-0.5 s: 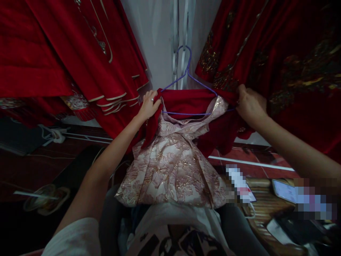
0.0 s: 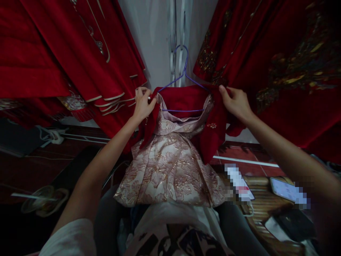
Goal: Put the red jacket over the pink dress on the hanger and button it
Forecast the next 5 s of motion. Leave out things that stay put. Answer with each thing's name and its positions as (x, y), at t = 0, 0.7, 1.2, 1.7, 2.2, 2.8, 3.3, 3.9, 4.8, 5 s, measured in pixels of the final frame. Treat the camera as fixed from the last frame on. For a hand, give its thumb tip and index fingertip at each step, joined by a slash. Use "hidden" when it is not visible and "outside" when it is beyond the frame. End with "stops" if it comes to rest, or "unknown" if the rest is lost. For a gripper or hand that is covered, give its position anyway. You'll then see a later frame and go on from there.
red jacket with flower clasps: (182, 100) (177, 107) (177, 108) (178, 108) (178, 107) (178, 107) (176, 109) (176, 114) stops
left hand: (156, 98)/(154, 97) (176, 115)/(176, 109) (174, 117)/(172, 114) (177, 118)/(178, 116) (177, 118)/(177, 117) (179, 119)/(181, 119) (176, 115)/(180, 118) (168, 127)/(166, 126) (163, 124)/(159, 120) (163, 123)/(160, 119)
right hand: (221, 88)/(221, 96) (179, 112)/(181, 113) (180, 115)/(182, 110) (180, 113)/(178, 109) (179, 115)/(178, 109) (178, 113)/(180, 110) (182, 125)/(186, 121) (182, 129)/(182, 126) (169, 129)/(168, 124) (165, 122)/(164, 119)

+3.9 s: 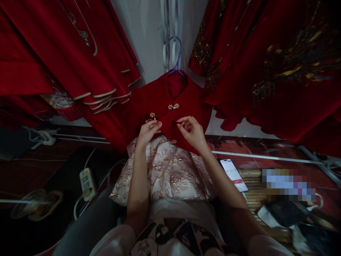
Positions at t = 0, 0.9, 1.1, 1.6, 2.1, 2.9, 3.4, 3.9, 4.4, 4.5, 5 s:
left hand: (163, 125)/(161, 123) (157, 122)/(153, 117) (157, 121)/(154, 116) (157, 119)/(156, 117) (156, 120)/(155, 117) (153, 134)/(150, 134) (167, 140)/(163, 134) (166, 139)/(164, 136) (166, 137)/(164, 135) (166, 137)/(165, 136) (160, 136)/(158, 132)
right hand: (177, 126)/(176, 123) (164, 126)/(163, 121) (160, 120)/(158, 116) (159, 117)/(157, 114) (160, 118)/(157, 113) (168, 139)/(170, 133) (179, 134)/(181, 132) (167, 135)/(167, 133) (167, 135)/(166, 133) (168, 135)/(166, 132) (173, 131)/(175, 125)

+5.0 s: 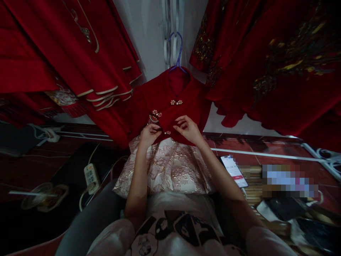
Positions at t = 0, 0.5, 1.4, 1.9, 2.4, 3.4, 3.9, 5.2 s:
red jacket with flower clasps: (171, 107) (171, 108) (171, 107) (171, 108) (172, 108) (178, 108) (177, 107) (143, 123)
pink brocade dress: (168, 161) (168, 161) (168, 161) (168, 161) (168, 161) (168, 161) (168, 161) (170, 152)
left hand: (161, 132)/(159, 128) (167, 135)/(164, 133) (170, 133)/(165, 134) (159, 119)/(159, 119) (160, 116)/(160, 115) (179, 106)/(181, 103) (171, 95)/(172, 84) (150, 84)/(149, 87)
right hand: (174, 127)/(176, 122) (174, 126)/(174, 124) (170, 133)/(169, 130) (176, 134)/(174, 133) (177, 135)/(174, 134) (189, 137)/(186, 136) (178, 89)/(175, 89) (203, 85)/(207, 93)

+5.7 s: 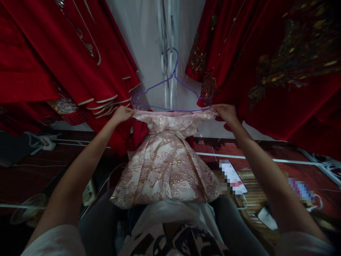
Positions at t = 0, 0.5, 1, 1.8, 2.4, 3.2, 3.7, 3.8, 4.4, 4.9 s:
red jacket with flower clasps: (140, 132) (140, 132) (140, 132) (140, 132) (140, 132) (140, 132) (135, 136) (136, 135) (132, 124) (131, 124)
purple wire hanger: (174, 82) (174, 82) (174, 82) (174, 82) (174, 82) (174, 82) (173, 82) (174, 81) (181, 81) (182, 77)
left hand: (137, 111)/(136, 114) (177, 119)/(175, 120) (175, 124)/(175, 125) (178, 123)/(180, 123) (139, 105)/(141, 111) (144, 94)/(143, 98) (146, 125)/(146, 122) (146, 122)/(145, 121) (138, 99)/(138, 100) (140, 103)/(140, 104)
right hand: (214, 107)/(212, 106) (197, 111)/(195, 110) (221, 110)/(220, 109) (207, 87)/(207, 88) (198, 87)/(198, 83) (197, 87)/(199, 80) (196, 87)/(198, 80) (196, 87)/(198, 80) (199, 88)/(201, 83) (201, 85)/(202, 79)

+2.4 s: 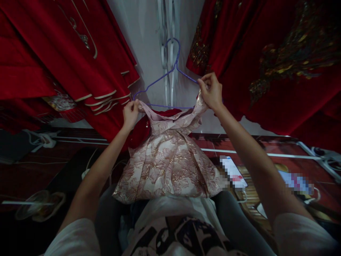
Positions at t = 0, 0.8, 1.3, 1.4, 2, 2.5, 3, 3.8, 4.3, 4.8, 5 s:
red jacket with flower clasps: (141, 131) (141, 131) (136, 133) (136, 132) (133, 121) (131, 121) (129, 124) (153, 110) (151, 104) (174, 96) (176, 97)
purple wire hanger: (176, 75) (176, 75) (176, 74) (176, 74) (183, 74) (184, 69) (177, 73) (173, 72) stops
left hand: (138, 101)/(141, 107) (143, 89)/(143, 93) (146, 122)/(146, 119) (146, 119)/(145, 117) (138, 95)/(138, 96) (139, 99)/(140, 100) (136, 101)/(137, 101) (160, 83)/(155, 85) (155, 84)/(154, 86) (161, 87)/(157, 87) (162, 88)/(159, 88)
right hand: (200, 81)/(200, 77) (199, 81)/(201, 74) (198, 81)/(200, 74) (198, 80)/(200, 74) (202, 82)/(203, 77) (203, 79)/(204, 72) (199, 83)/(200, 81) (185, 88)/(192, 92) unknown

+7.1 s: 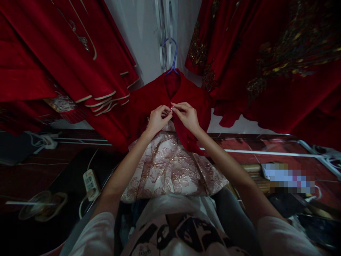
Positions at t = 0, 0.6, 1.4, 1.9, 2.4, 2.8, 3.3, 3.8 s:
left hand: (171, 113)/(171, 113) (172, 114)/(174, 113) (174, 132)/(175, 128) (167, 135)/(168, 135) (156, 124)/(153, 119) (157, 122)/(155, 118) (156, 122)/(155, 119) (156, 126)/(153, 121)
right hand: (174, 109)/(171, 104) (174, 112)/(172, 103) (178, 125)/(183, 120) (163, 129)/(163, 121) (159, 123)/(161, 119) (158, 120)/(160, 119) (158, 119)/(160, 118) (164, 121)/(163, 121)

